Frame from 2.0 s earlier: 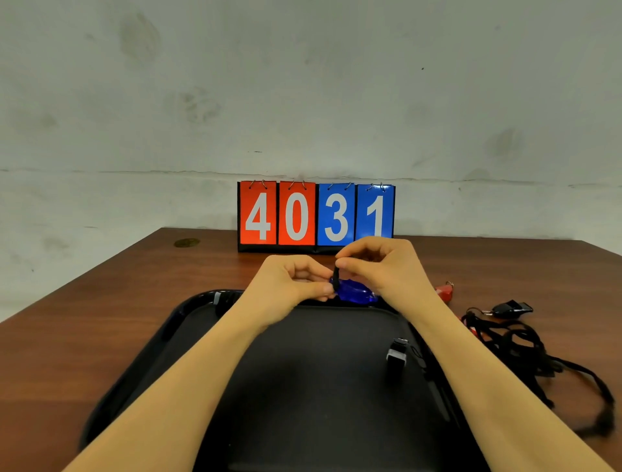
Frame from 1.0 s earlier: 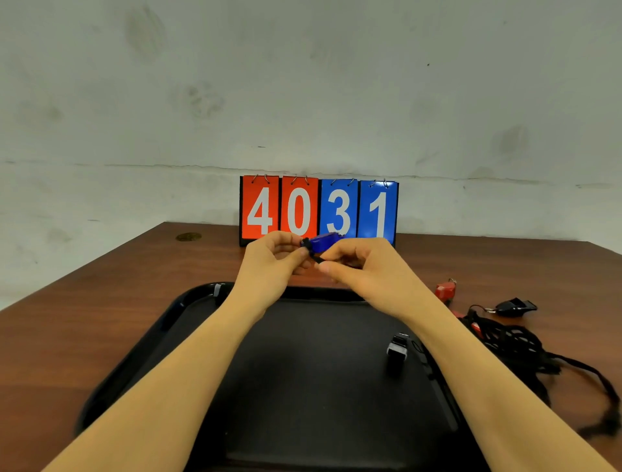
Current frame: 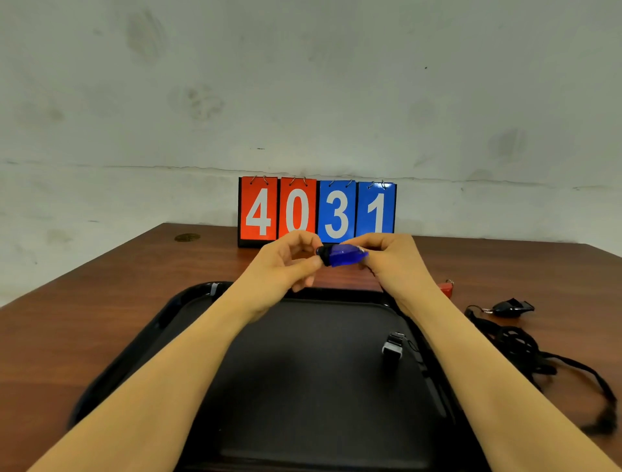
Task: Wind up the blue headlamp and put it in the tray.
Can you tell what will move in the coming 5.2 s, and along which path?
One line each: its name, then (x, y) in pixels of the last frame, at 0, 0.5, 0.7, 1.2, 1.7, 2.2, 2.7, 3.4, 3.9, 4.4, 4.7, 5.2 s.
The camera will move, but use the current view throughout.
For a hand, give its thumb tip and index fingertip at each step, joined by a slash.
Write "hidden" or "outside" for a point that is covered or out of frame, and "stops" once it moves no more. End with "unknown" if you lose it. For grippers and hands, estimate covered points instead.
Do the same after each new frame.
blue whistle-shaped headlamp with black strap: (342, 255) (318, 242) (317, 250) (328, 257) (345, 273) (332, 234) (315, 232) (336, 257) (345, 246) (315, 236) (316, 249) (332, 255)
left hand: (319, 261)/(326, 250) (300, 245)/(303, 239) (301, 249)/(302, 244) (312, 256)/(317, 248) (326, 267)/(332, 262) (314, 239)/(320, 231) (299, 235)/(300, 225) (318, 256)/(324, 247) (323, 250)/(332, 242) (297, 237)/(301, 233) (304, 247)/(307, 239) (315, 254)/(322, 245)
right hand: (345, 248)/(340, 246) (311, 264)/(305, 269) (317, 261)/(309, 258) (335, 249)/(330, 245) (343, 244)/(338, 240) (334, 250)/(327, 253) (317, 247)/(308, 253) (345, 237)/(338, 230) (350, 236)/(346, 232) (319, 259)/(311, 262) (329, 250)/(327, 247) (340, 239)/(334, 233)

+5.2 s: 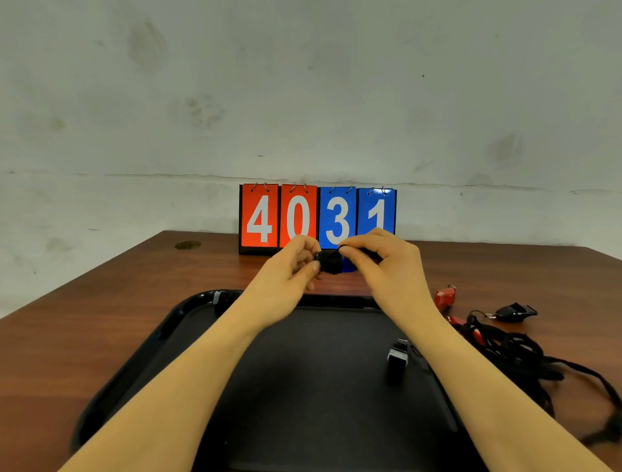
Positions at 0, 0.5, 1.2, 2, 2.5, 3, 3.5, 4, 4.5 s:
blue whistle-shaped headlamp with black strap: (336, 262) (349, 265) (333, 249) (327, 258) (324, 264) (319, 259) (315, 267) (313, 267) (311, 273)
left hand: (319, 261)/(326, 253) (328, 267)/(336, 262) (316, 258)/(317, 255) (332, 261)/(330, 231) (332, 269)/(333, 251) (330, 261)/(329, 246) (328, 268)/(329, 256) (320, 263)/(321, 258) (322, 266)/(322, 264)
right hand: (344, 246)/(338, 240) (356, 239)/(357, 238) (346, 252)/(346, 243) (340, 258)/(336, 256) (338, 259)/(343, 256) (335, 261)/(338, 249) (336, 266)/(332, 262) (330, 270)/(326, 268) (323, 280)/(325, 269)

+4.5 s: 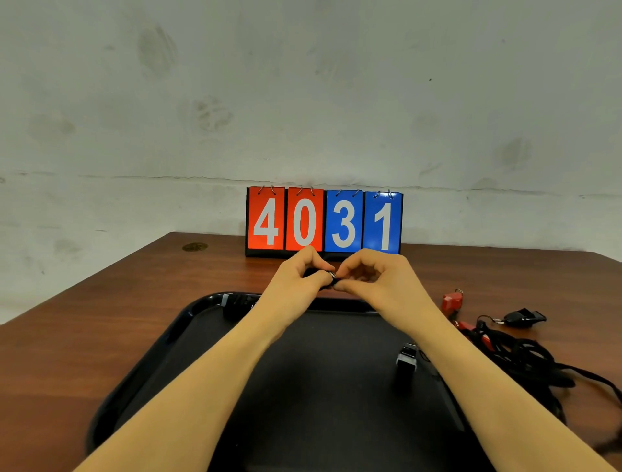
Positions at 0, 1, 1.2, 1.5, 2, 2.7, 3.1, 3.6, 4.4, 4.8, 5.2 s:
blue whistle-shaped headlamp with black strap: (321, 276) (335, 283) (335, 283) (325, 276) (327, 275) (331, 271) (330, 275) (330, 272) (286, 275) (216, 319) (209, 336)
left hand: (331, 270)/(332, 268) (342, 273)/(351, 272) (343, 272)/(351, 274) (334, 262)/(338, 264) (337, 263)/(337, 262) (341, 275)/(336, 254) (339, 280)/(333, 256) (336, 280)/(334, 255) (283, 288)/(290, 260) (217, 336)/(225, 307) (207, 347)/(221, 319)
right hand: (333, 284)/(335, 273) (341, 290)/(349, 283) (342, 288)/(351, 284) (342, 276)/(339, 272) (343, 279)/(342, 272) (346, 267)/(338, 251) (345, 273)/(341, 267) (345, 271)/(343, 268) (300, 276)/(297, 284) (236, 322)/(237, 323) (229, 341)/(234, 341)

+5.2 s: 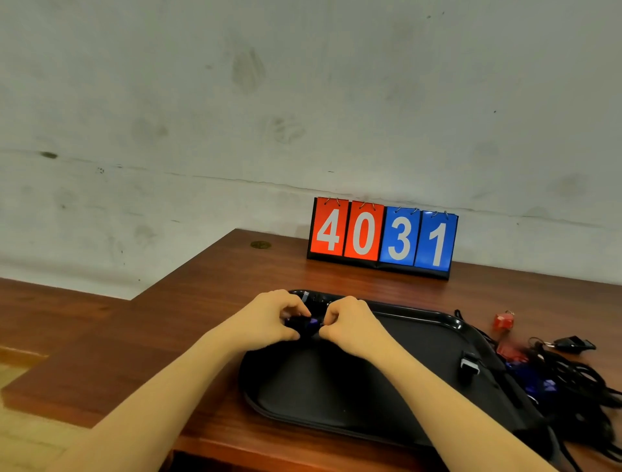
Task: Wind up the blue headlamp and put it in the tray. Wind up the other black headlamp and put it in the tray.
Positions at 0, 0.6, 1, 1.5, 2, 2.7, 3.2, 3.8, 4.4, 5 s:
black whistle-shaped headlamp with grey tip and strap: (469, 366) (469, 366) (471, 363) (473, 359) (452, 299) (422, 254) (417, 256) (425, 263) (415, 284) (439, 305)
left hand: (302, 334)/(313, 313) (313, 324)/(320, 291) (389, 335)/(393, 330) (468, 362)/(461, 342) (440, 298)/(439, 289) (410, 262)/(412, 256) (406, 264)/(410, 261) (415, 275)/(419, 267) (408, 283)/(412, 277) (423, 303)/(428, 293)
right hand: (317, 331)/(323, 331) (332, 320)/(329, 322) (423, 322)/(407, 323) (468, 365)/(465, 346) (459, 307)/(462, 298) (464, 245)/(451, 246) (455, 266)/(445, 273) (460, 268)/(460, 267) (411, 300)/(399, 296) (431, 285)/(430, 279)

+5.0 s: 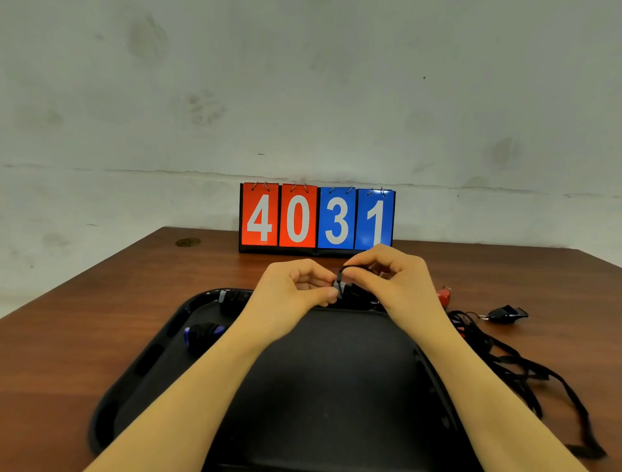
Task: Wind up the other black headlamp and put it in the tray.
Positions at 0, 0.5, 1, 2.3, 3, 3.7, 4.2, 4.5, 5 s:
black whistle-shaped headlamp with grey tip and strap: (354, 292) (353, 263) (330, 261) (346, 266) (330, 214) (323, 179) (322, 203) (329, 213) (332, 243)
left hand: (337, 291)/(341, 280) (331, 275)/(333, 260) (314, 268)/(312, 259) (327, 270)/(333, 260) (315, 219)/(320, 213) (307, 185)/(311, 180) (308, 207)/(308, 202) (311, 217)/(314, 211) (313, 245)/(318, 238)
right hand: (345, 269)/(343, 263) (344, 270)/(340, 277) (329, 293)/(326, 301) (351, 278)/(342, 286) (383, 286)/(379, 300) (394, 217)/(381, 216) (371, 264)/(363, 249) (330, 252)/(331, 231) (321, 272)/(314, 275)

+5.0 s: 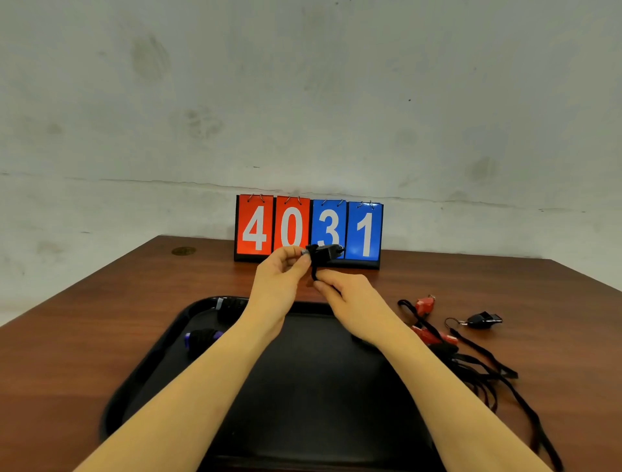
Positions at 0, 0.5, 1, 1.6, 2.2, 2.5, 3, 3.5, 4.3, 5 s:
black whistle-shaped headlamp with grey tip and strap: (324, 254) (320, 274) (337, 297) (340, 277) (314, 273) (317, 276) (337, 293) (339, 280) (316, 282) (328, 291)
left hand: (306, 256)/(311, 249) (306, 270)/(307, 265) (324, 292)/(328, 287) (324, 283)/(329, 277) (298, 273)/(300, 267) (303, 274)/(305, 267) (322, 290)/(325, 288) (323, 283)/(331, 277) (302, 277)/(304, 272) (319, 292)/(317, 283)
right hand: (313, 281)/(307, 284) (321, 283)/(319, 280) (338, 281)/(334, 274) (347, 282)/(341, 290) (318, 302)/(317, 317) (331, 284)/(324, 277) (341, 277)/(334, 270) (348, 273)/(338, 274) (330, 289)/(325, 287) (337, 284)/(334, 279)

